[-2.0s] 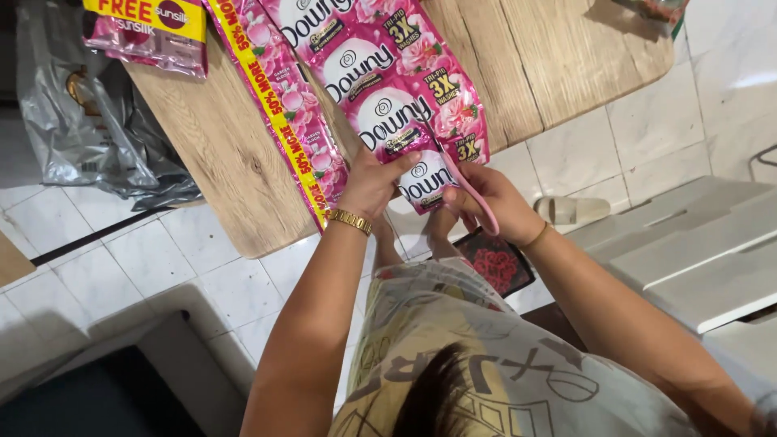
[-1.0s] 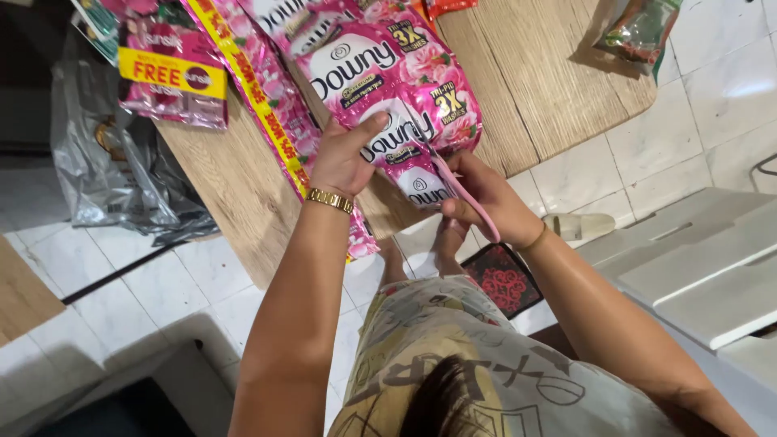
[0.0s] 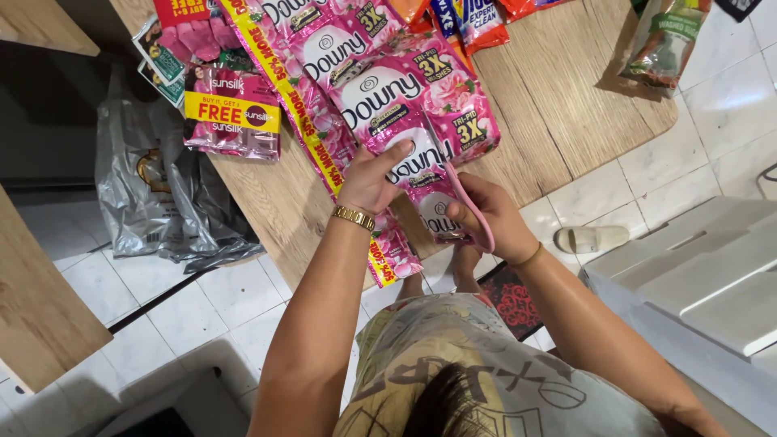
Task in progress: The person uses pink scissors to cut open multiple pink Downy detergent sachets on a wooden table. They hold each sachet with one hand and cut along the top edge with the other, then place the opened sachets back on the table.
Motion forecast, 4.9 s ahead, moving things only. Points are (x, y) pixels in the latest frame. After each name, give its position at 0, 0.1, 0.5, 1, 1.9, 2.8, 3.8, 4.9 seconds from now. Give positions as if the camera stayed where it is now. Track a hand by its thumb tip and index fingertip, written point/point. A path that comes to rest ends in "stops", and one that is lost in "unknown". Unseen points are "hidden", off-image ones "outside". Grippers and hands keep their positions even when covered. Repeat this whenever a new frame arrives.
pink scissors: (459, 191) (458, 191) (455, 185) (458, 170) (468, 118) (457, 119) (456, 116) (441, 111)
pink Downy sachet strip: (398, 103) (397, 104) (402, 111) (402, 94) (398, 41) (400, 60) (396, 41) (382, 55)
left hand: (407, 146)/(406, 121) (408, 147)/(403, 117) (410, 157)/(410, 132) (376, 90)/(374, 64) (384, 82)/(383, 51) (394, 107)/(401, 77) (375, 86)/(374, 47) (374, 106)/(374, 62)
right hand: (447, 212)/(437, 187) (445, 211)/(438, 186) (440, 200)/(442, 198) (448, 192)/(456, 172) (470, 155)/(445, 124) (456, 152)/(438, 136) (460, 161)/(433, 131) (443, 154)/(426, 133)

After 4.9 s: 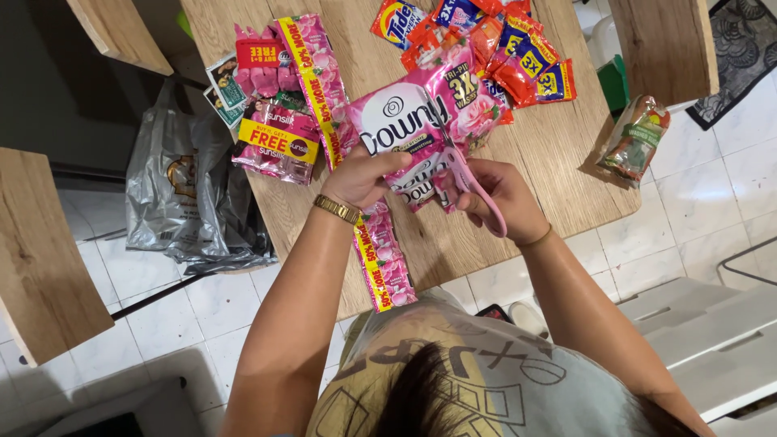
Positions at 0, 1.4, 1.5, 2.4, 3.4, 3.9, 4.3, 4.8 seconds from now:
pink scissors: (461, 172) (434, 164) (434, 163) (424, 157) (414, 157) (412, 152) (406, 147) (405, 149)
pink Downy sachet strip: (419, 121) (395, 95) (395, 96) (369, 89) (325, 72) (333, 75) (344, 80) (334, 79)
left hand: (407, 158)/(411, 125) (392, 147)/(389, 112) (389, 148)/(386, 114) (364, 133)/(361, 102) (319, 99)/(307, 67) (330, 113)/(330, 86) (347, 128)/(348, 101) (298, 112)/(306, 83)
right hand: (460, 205)/(446, 186) (428, 198)/(425, 180) (434, 201)/(428, 179) (429, 205)/(416, 156) (423, 205)/(420, 160) (412, 195)/(411, 151) (408, 198)/(402, 149) (414, 203)/(414, 154)

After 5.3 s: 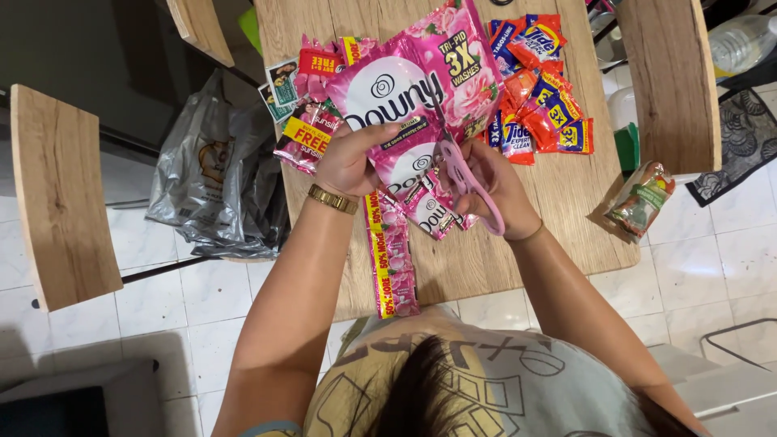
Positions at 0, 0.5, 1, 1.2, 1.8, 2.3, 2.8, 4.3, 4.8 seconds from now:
pink scissors: (456, 166) (458, 167) (457, 157) (457, 154) (460, 158) (463, 160) (468, 170) (471, 160) (467, 156)
pink Downy sachet strip: (415, 97) (422, 105) (431, 119) (432, 119) (439, 129) (444, 134) (450, 142) (453, 144) (444, 139)
left hand: (392, 130)/(401, 101) (398, 143)/(407, 119) (410, 156)/(420, 139) (412, 158)/(421, 140) (412, 159)/(427, 148) (413, 161)/(433, 153) (421, 156)/(436, 155) (422, 131)/(454, 140) (414, 120)/(446, 127)
right hand: (459, 215)/(456, 170) (454, 210)/(450, 164) (450, 193)/(449, 163) (454, 195)/(453, 169) (459, 199)/(458, 175) (454, 203)/(458, 173) (448, 202)/(460, 186) (454, 198)/(466, 170) (456, 189)/(470, 173)

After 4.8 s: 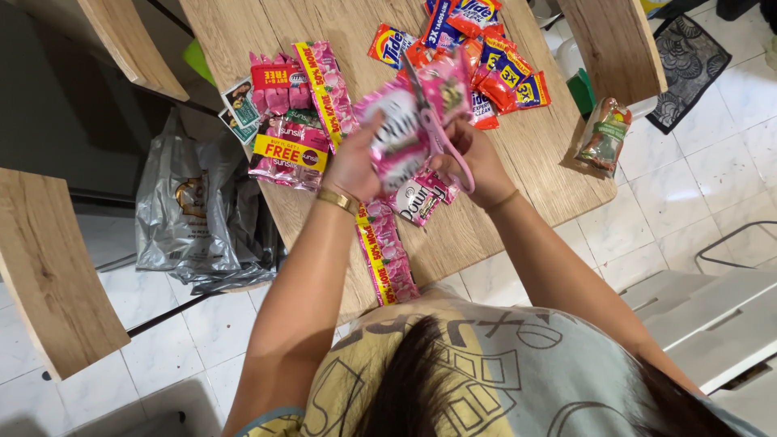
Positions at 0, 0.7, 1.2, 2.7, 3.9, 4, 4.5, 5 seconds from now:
pink scissors: (435, 131) (504, 174) (509, 177) (598, 115) (586, 128) (579, 129) (572, 135) (626, 56)
pink Downy sachet strip: (410, 121) (428, 152) (427, 157) (519, 107) (529, 114) (529, 114) (541, 131) (525, 125)
pink sachet strip with white Downy logos: hidden (359, 132) (378, 143) stops
left hand: (377, 109)/(409, 110) (427, 172)/(420, 170) (420, 160)/(416, 131) (512, 146)/(508, 58) (520, 160)/(524, 68) (522, 161)/(519, 66) (533, 165)/(529, 89) (518, 160)/(508, 71)
right hand: (432, 165)/(442, 147) (492, 181)/(488, 179) (497, 183)/(491, 179) (609, 166)/(567, 135) (601, 179)/(557, 147) (598, 178)/(564, 150) (593, 186)/(569, 148) (608, 126)/(579, 99)

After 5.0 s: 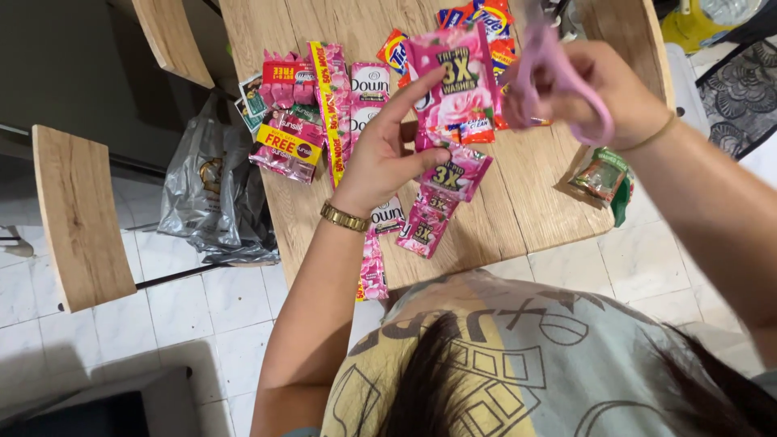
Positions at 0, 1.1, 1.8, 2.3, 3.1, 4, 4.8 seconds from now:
pink scissors: (549, 67) (512, 13) (596, 93) (591, 100) (595, 97) (579, 117) (557, 128)
pink Downy sachet strip: (452, 127) (452, 107) (441, 92) (452, 96) (456, 100) (473, 107) (491, 115)
left hand: (447, 162)/(438, 74) (452, 137)/(442, 56) (445, 138)/(444, 36) (463, 139)/(443, 26) (461, 138)/(448, 30) (475, 155)/(470, 48) (476, 157)/(485, 62)
right hand: (527, 136)/(510, 108) (471, 34)/outside (581, 151)/(549, 105) (594, 156)/(549, 112) (603, 154)/(548, 107) (598, 180)/(544, 138) (595, 192)/(529, 135)

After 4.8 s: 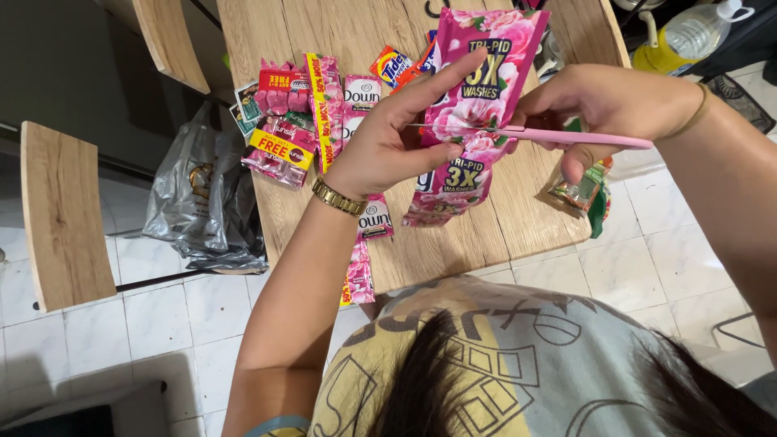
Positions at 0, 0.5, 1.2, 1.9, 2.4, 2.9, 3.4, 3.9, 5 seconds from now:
pink scissors: (534, 135) (532, 140) (513, 145) (550, 39) (497, 55) (542, 76) (552, 113) (548, 117) (550, 128)
pink Downy sachet strip: (474, 118) (483, 122) (488, 122) (473, 113) (427, 120) (417, 104) (424, 85) (428, 98) (449, 98)
left hand: (460, 157)/(468, 70) (474, 160)/(489, 76) (478, 160)/(492, 76) (469, 144)/(478, 53) (426, 93)/(404, 49) (420, 131)/(411, 46) (430, 141)/(407, 30) (436, 147)/(412, 35) (453, 161)/(434, 47)
right hand: (568, 193)/(509, 141) (568, 195)/(502, 138) (537, 191)/(490, 129) (500, 75)/(517, 49) (450, 101)/(473, 66) (523, 113)/(515, 93) (562, 166)/(526, 131) (561, 174)/(527, 137) (569, 188)/(521, 141)

